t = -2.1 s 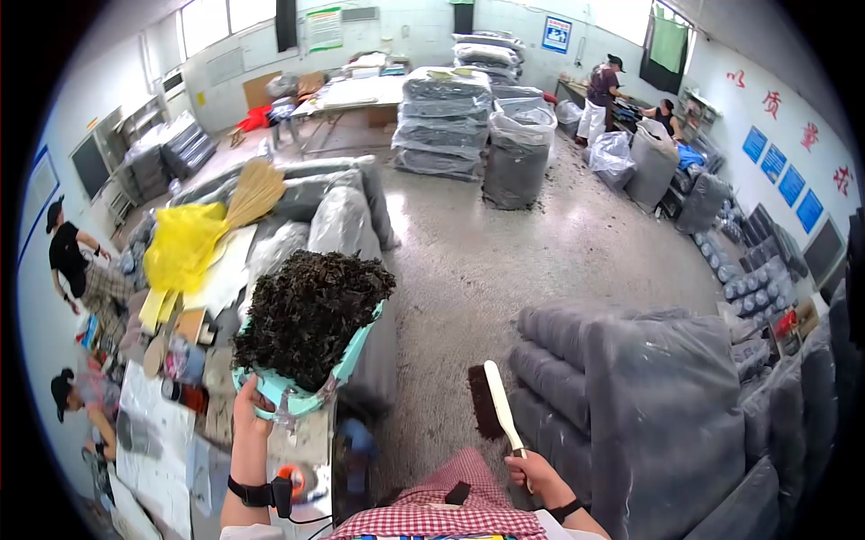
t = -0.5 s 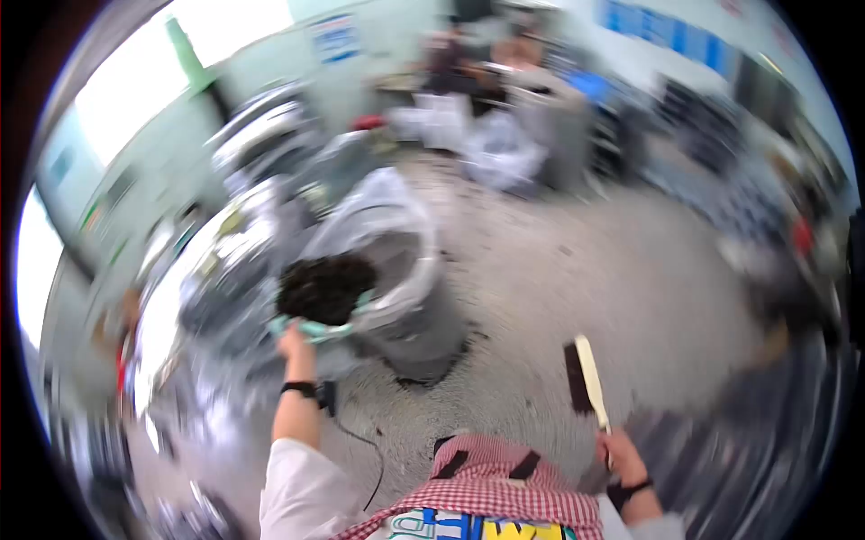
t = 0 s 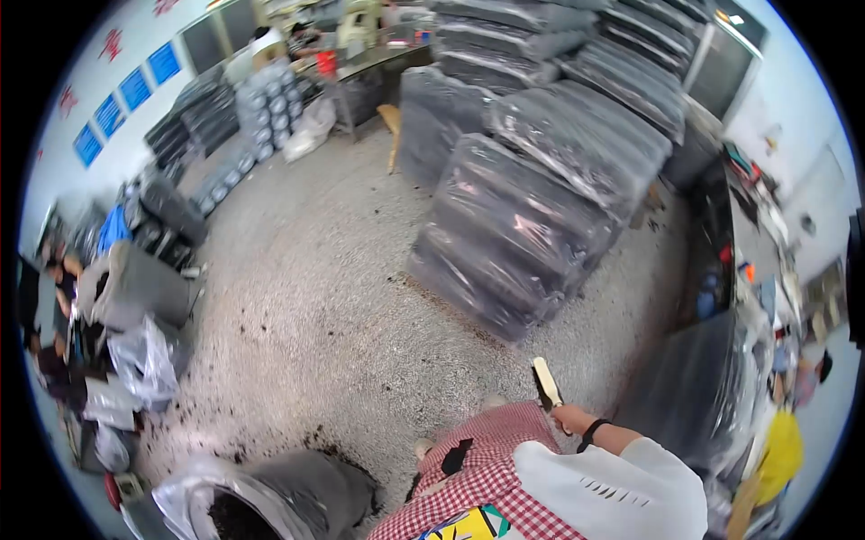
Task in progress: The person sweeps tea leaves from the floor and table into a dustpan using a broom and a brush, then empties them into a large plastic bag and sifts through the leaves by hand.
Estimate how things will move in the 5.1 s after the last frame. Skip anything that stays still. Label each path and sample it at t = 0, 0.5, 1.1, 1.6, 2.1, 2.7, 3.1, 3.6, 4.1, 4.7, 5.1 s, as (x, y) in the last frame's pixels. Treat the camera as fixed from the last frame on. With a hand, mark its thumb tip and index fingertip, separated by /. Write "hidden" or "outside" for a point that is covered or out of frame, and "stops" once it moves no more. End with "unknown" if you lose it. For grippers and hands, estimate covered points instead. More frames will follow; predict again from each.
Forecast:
turquoise plastic dustpan: hidden hidden (687, 163) (736, 191) (707, 159) (727, 159) (726, 164) (729, 170) (730, 170) (735, 168) (743, 175)
cream-handled hand brush: (517, 371) (624, 375) (704, 288) (735, 233) (734, 179) (761, 183) (765, 201) (760, 198) (743, 175) (758, 204) (754, 200)

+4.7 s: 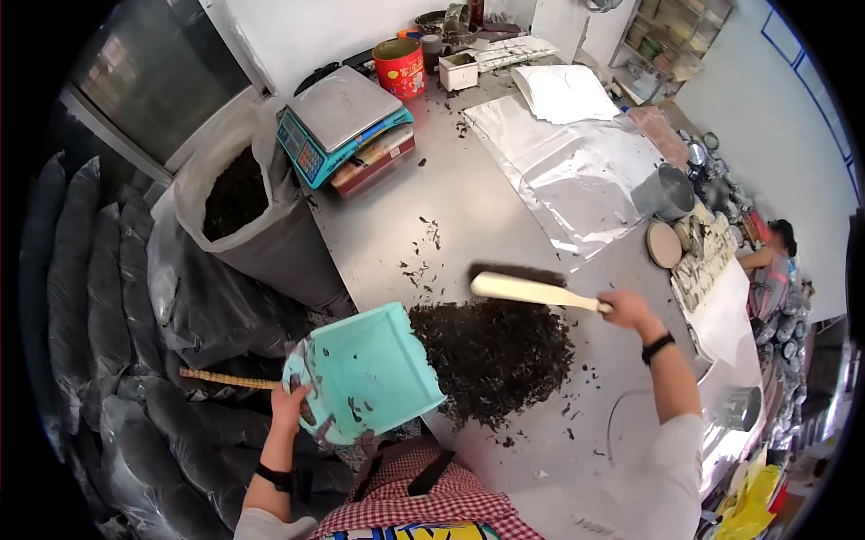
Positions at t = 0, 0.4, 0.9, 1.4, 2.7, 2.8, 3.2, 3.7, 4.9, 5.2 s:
turquoise plastic dustpan: (365, 374) (405, 361) (419, 362) (418, 354) (335, 348) (338, 348) (338, 351) (333, 346) (402, 462) outside
cream-handled hand brush: (528, 288) (515, 325) (531, 379) (539, 397) (529, 273) (476, 266) (557, 328) (390, 341) (455, 341) (455, 341)
pile of dark tea leaves: (493, 358) (496, 360) (477, 359) (461, 342) (365, 343) (370, 343) (379, 336) (361, 328) (416, 431) (530, 530)
left hand: (307, 386)/(304, 384) (362, 350)/(357, 347) (377, 343)/(374, 340) (358, 342)/(360, 334) (295, 358)/(293, 356) (302, 355)/(301, 352) (310, 352)/(309, 349) (306, 352)/(300, 354) (324, 454)/(339, 444) outside/(474, 539)
right hand: (606, 314)/(602, 307) (575, 384)/(576, 374) (499, 442)/(501, 442) (483, 475)/(496, 476) (510, 340)/(514, 337) (489, 332)/(492, 325) (508, 396)/(514, 392) (375, 412)/(384, 404) outside outside

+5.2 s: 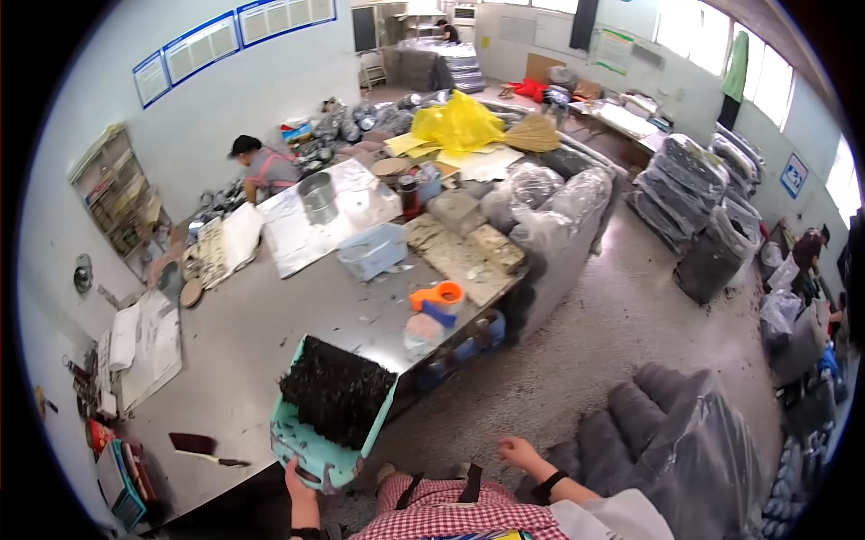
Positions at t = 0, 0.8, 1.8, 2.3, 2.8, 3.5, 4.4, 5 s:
turquoise plastic dustpan: (331, 414) (579, 260) (709, 201) (740, 192) (758, 200) (701, 303) (438, 247) (438, 247)
pile of dark tea leaves: (338, 393) (583, 262) (702, 210) (733, 202) (734, 230) stops
left hand: (295, 459)/(299, 446) (572, 228)/(572, 228) (709, 187)/(708, 187) (744, 187)/(742, 184) (755, 202)/(758, 203) (733, 271)/(732, 273) (512, 204)/(506, 208) (729, 138)/(727, 136)
right hand: (502, 451)/(501, 444) (623, 401)/(621, 402) (704, 323)/(703, 325) (731, 312)/(731, 315) (701, 259)/(698, 263) (647, 215)/(644, 218) unknown

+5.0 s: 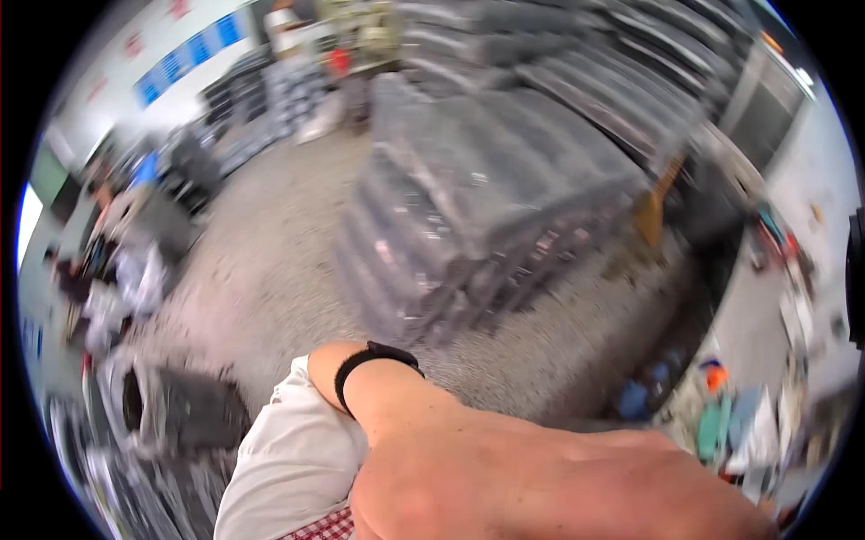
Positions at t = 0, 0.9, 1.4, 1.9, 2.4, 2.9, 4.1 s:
large clear plastic bag of tea leaves: (169, 409) (169, 409) (169, 409) (159, 407) (164, 412) (155, 412) (150, 408)
left hand: outside (166, 424)/(167, 417) (138, 429)/(145, 434) (125, 440)/(129, 439) (107, 407)/(104, 414) (117, 418)/(126, 427) (123, 422)/(127, 424)
right hand: (523, 475)/(521, 472) (223, 392)/(226, 390) (139, 381)/(141, 379) (141, 377)/(143, 368) (136, 378)/(139, 380) (126, 382)/(129, 386) (121, 402)/(117, 403)

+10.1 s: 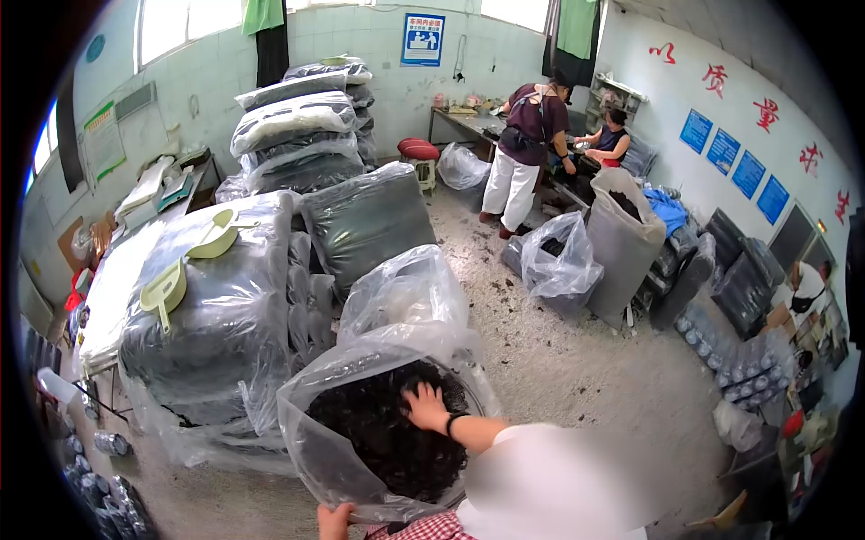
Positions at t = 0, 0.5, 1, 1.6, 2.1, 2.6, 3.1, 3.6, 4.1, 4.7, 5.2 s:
large clear plastic bag of tea leaves: (388, 425) (392, 422) (374, 431) (372, 439) (372, 434) (373, 439) (374, 442) (371, 438) (365, 430) stops
left hand: (349, 505)/(341, 496) (351, 499)/(346, 487) (344, 506)/(343, 499) (349, 509)/(347, 500) (345, 507)/(343, 498) (344, 509)/(343, 500) (345, 511)/(345, 502) (347, 509)/(347, 500) (341, 500)/(341, 491) (330, 501)/(332, 493) (337, 503)/(338, 494)
right hand: (403, 420)/(400, 394) (353, 428)/(353, 406) (359, 480)/(336, 461) (379, 398)/(371, 385) (357, 468)/(346, 448) (399, 498)/(378, 484) (431, 435)/(411, 414) (385, 408)/(386, 383) (346, 416)/(346, 394) (397, 480)/(365, 473) (380, 425)/(366, 408)

